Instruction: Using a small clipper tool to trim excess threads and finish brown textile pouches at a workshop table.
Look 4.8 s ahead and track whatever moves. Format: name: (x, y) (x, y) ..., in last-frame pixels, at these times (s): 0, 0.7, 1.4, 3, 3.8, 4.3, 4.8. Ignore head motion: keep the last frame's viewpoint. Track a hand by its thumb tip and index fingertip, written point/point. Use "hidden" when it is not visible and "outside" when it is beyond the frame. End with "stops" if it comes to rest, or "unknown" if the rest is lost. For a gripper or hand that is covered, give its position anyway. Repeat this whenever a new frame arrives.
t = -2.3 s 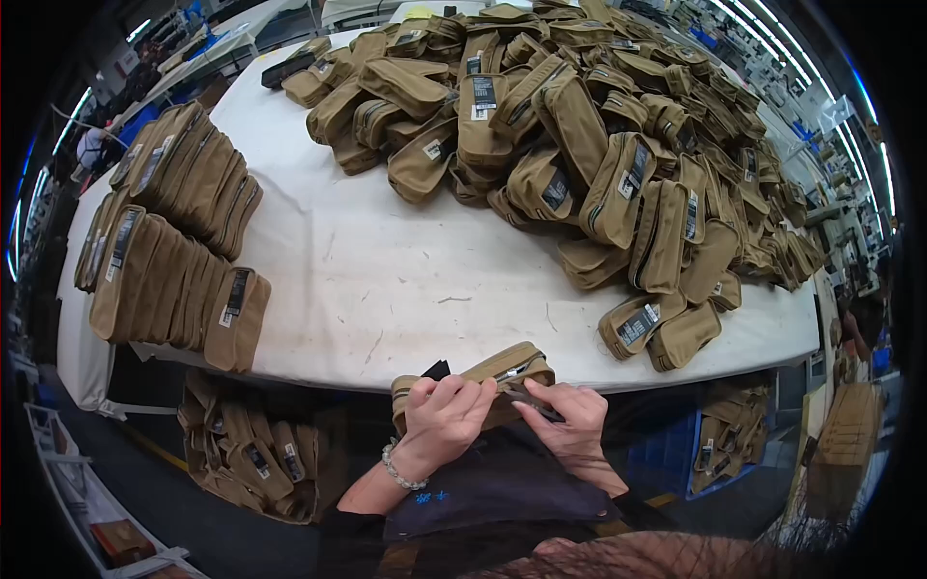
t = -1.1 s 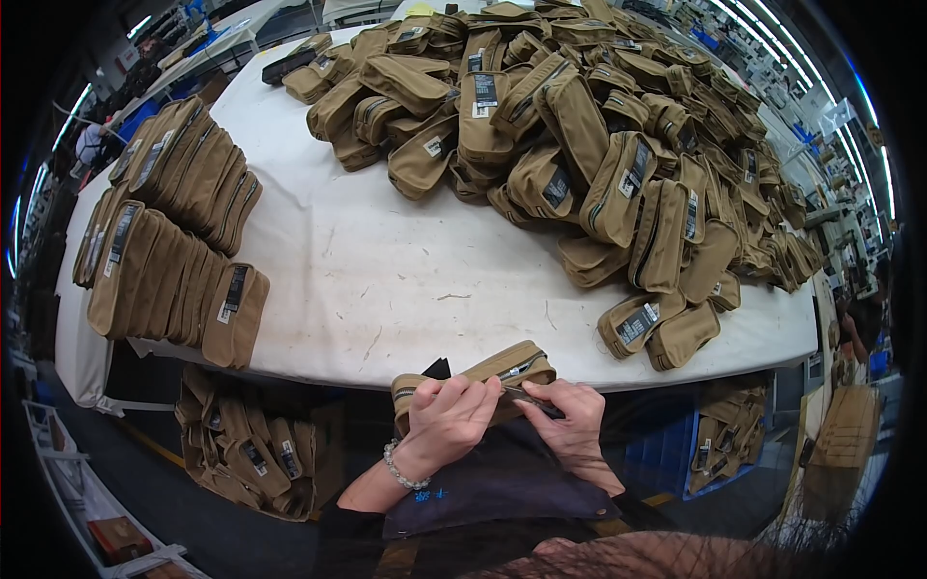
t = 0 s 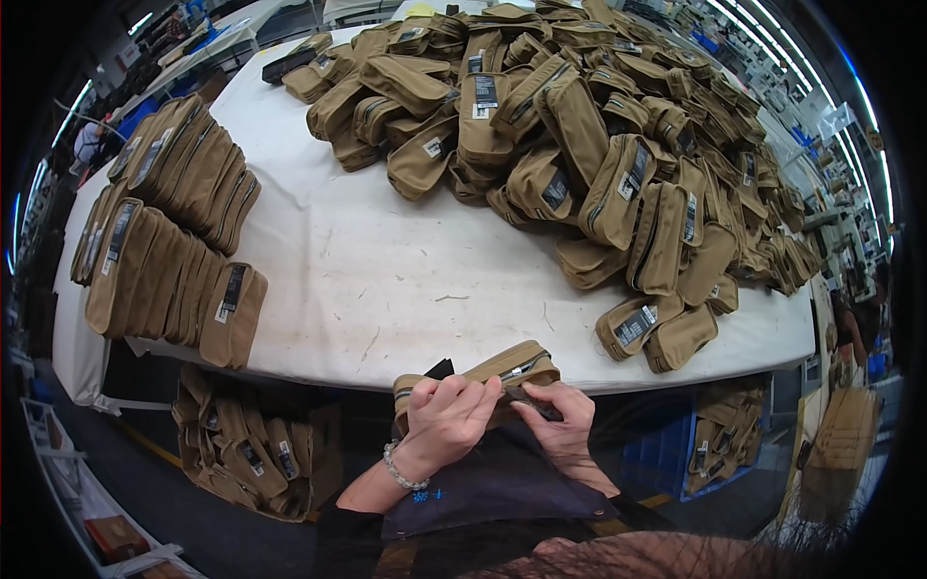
small metal thread clipper: (535, 401) (532, 399) (531, 396) (588, 359) (576, 364) (518, 410) (520, 410)
left hand: (488, 395)/(493, 382) (490, 392)/(494, 378) (489, 387)/(493, 373) (478, 381)/(481, 364) (469, 399)/(469, 390) (479, 405)/(480, 394) unknown
right hand: (512, 405)/(526, 390) (511, 398)/(524, 383) (511, 392)/(523, 381) (556, 352)/(559, 355) (551, 376)/(568, 340) (512, 413)/(522, 390) (514, 411)/(523, 390)

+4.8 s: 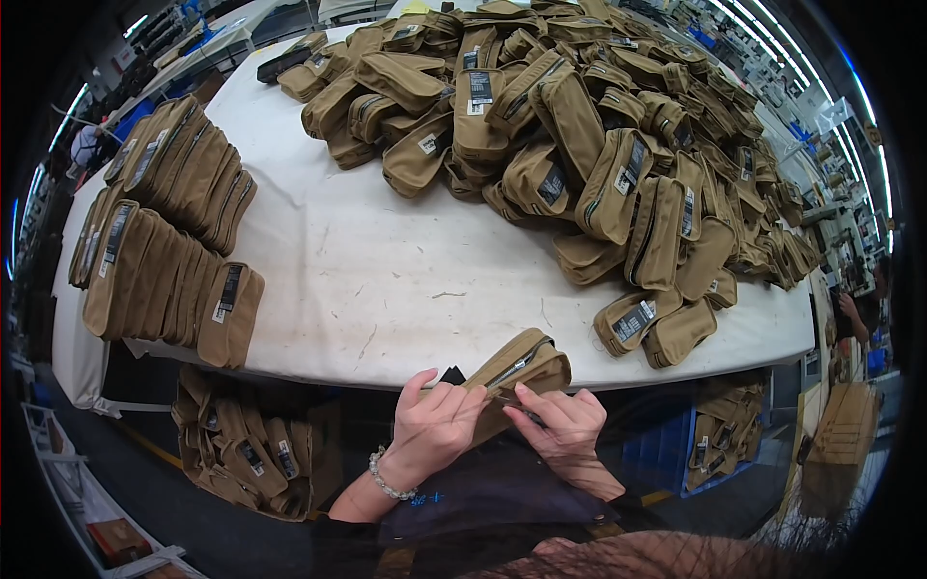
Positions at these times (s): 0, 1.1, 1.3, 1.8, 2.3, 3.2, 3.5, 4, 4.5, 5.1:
small metal thread clipper: (517, 407) (515, 407) (517, 406) (516, 407) (518, 406) (516, 408) (514, 407) (514, 408) (514, 408) (576, 378)
right hand: (512, 408)/(521, 387) (509, 408)/(518, 393) (511, 409)/(521, 394) (508, 408)/(519, 393) (508, 406)/(525, 401) (505, 409)/(521, 402) (503, 408)/(520, 401) (503, 409)/(519, 402) (503, 408)/(519, 402) (568, 381)/(575, 371)

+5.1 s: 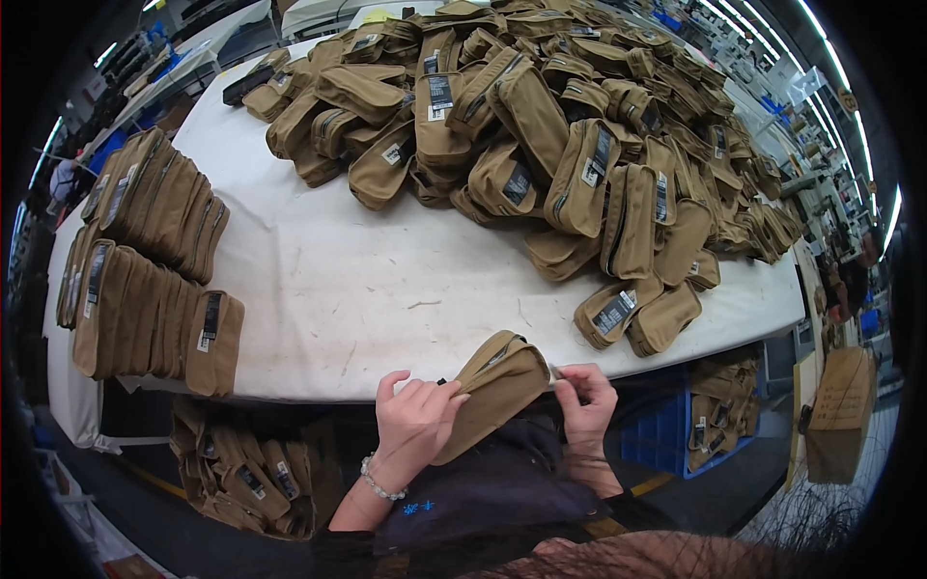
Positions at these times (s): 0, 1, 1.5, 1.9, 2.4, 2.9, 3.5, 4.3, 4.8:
brown zippered pouch: (484, 395) (484, 397) (526, 389) (507, 372) (476, 368) (475, 372) (483, 367) (461, 345) (457, 345)
small metal thread clipper: (559, 376) (580, 359) (604, 351) (586, 341) (546, 349) (544, 352) (549, 328) (547, 319) (516, 348)
left hand: (460, 393)/(454, 389) (451, 364)/(451, 373) (494, 441)/(496, 391) (483, 398)/(474, 396) (437, 367)/(460, 355) (436, 365)/(458, 355) (453, 378)/(428, 380) (424, 345)/(433, 354) (420, 342)/(428, 346)
right hand: (551, 380)/(558, 370) (546, 360)/(561, 363) (559, 349)/(583, 356) (548, 340)/(572, 344) (519, 354)/(532, 356) (504, 359)/(533, 357) (510, 334)/(531, 337) (507, 327)/(530, 327) (473, 361)/(500, 355)

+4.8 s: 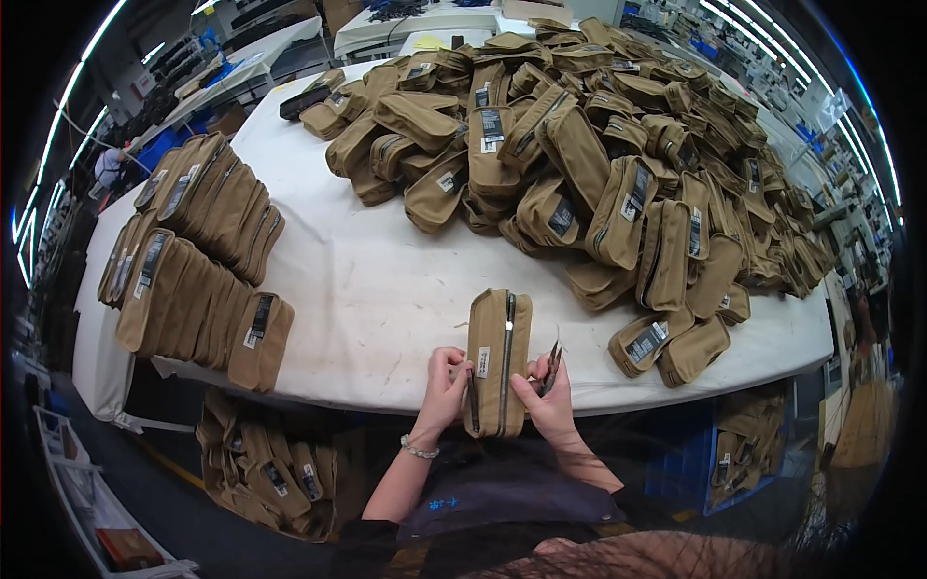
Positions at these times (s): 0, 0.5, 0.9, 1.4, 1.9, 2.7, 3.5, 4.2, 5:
brown zippered pouch: (497, 363) (487, 363) (264, 317) (243, 329) stops
small metal thread clipper: (552, 369) (545, 382) (550, 384) (549, 387) (554, 356) (560, 309) (575, 306) (564, 314) (572, 325)
brown zippered pouch: (623, 210) (623, 210) (623, 210) (623, 210) (628, 209) (451, 228) (535, 317) (517, 330) (522, 338)
left hand: (462, 359)/(469, 363) (477, 380)/(465, 379) (273, 345)/(262, 344) (335, 314)/(316, 299) (612, 255)/(597, 218) (444, 264)/(444, 249) (510, 339)/(518, 331) (496, 304)/(495, 293) (529, 334)/(518, 326)
right hand: (511, 378)/(536, 375) (506, 387)/(531, 385) (520, 395)/(540, 390) (522, 394)/(540, 390) (561, 406)/(577, 414) (537, 314)/(553, 309) (555, 318)/(567, 305) (538, 325)/(556, 313) (542, 326)/(561, 318)

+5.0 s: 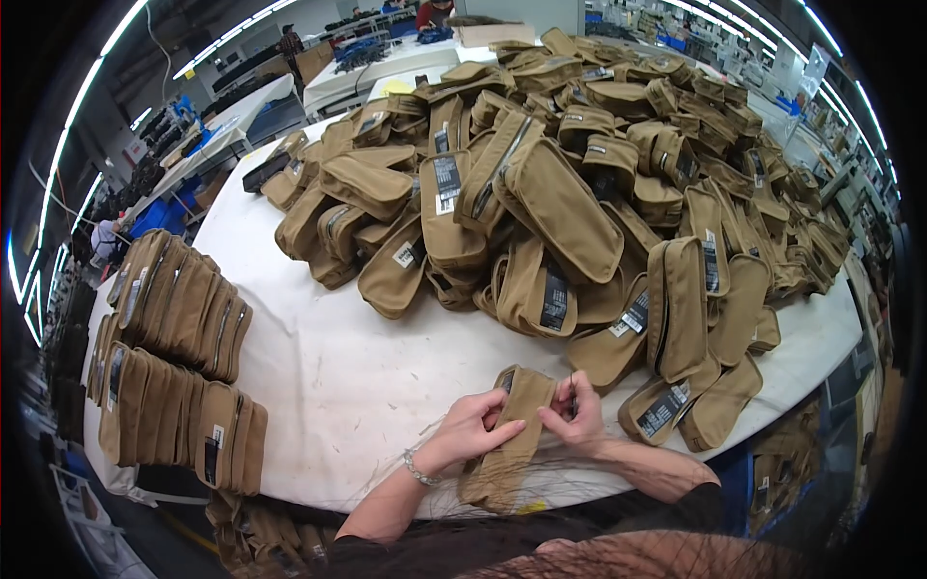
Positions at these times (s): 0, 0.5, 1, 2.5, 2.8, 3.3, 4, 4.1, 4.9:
small metal thread clipper: (571, 404) (537, 406) (543, 413) (538, 504) (530, 525) (521, 530) (507, 502) (506, 502) (498, 498)
brown zippered pouch: (507, 439) (508, 438) (508, 439) (483, 433) (461, 461) (448, 478) (443, 485) stops
left hand: (519, 424)/(508, 414) (515, 417)/(510, 415) (515, 415)/(519, 418) (478, 469)/(472, 458) (481, 506)/(463, 489) (473, 517)/(464, 512) (464, 515)/(457, 506) (464, 516)/(456, 505) (452, 497)/(448, 481)
right hand: (535, 412)/(557, 397) (536, 415)/(526, 380) (544, 418)/(544, 396) (513, 492)/(524, 491) (489, 519)/(505, 523) (483, 532)/(497, 535) (503, 511)/(496, 492) (502, 511)/(495, 492) (493, 510)/(487, 492)

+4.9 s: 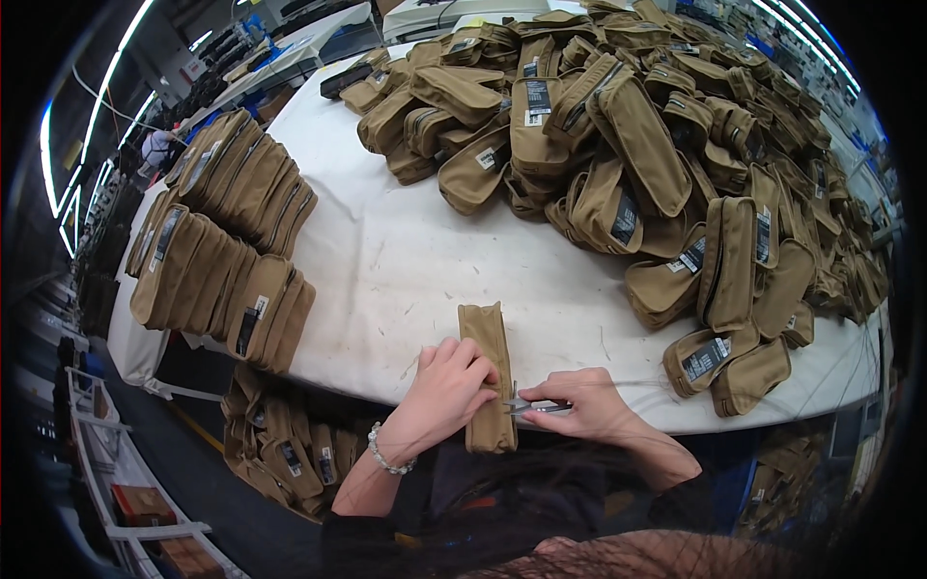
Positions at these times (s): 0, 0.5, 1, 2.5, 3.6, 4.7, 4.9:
small metal thread clipper: (536, 405) (530, 376) (525, 378) (515, 360) (523, 351) (514, 357) (515, 357)
left hand: (491, 395)/(492, 376) (494, 378)/(493, 375) (494, 379)/(493, 375) (487, 360)/(487, 359) (486, 370)/(476, 354) (485, 352)/(483, 351) (483, 359)/(478, 357)
right hand: (529, 417)/(527, 397) (526, 385)/(523, 367) (522, 390)/(523, 373) (515, 369)/(519, 354) (519, 359)/(527, 347) (512, 367)/(519, 354) (514, 367)/(522, 355)

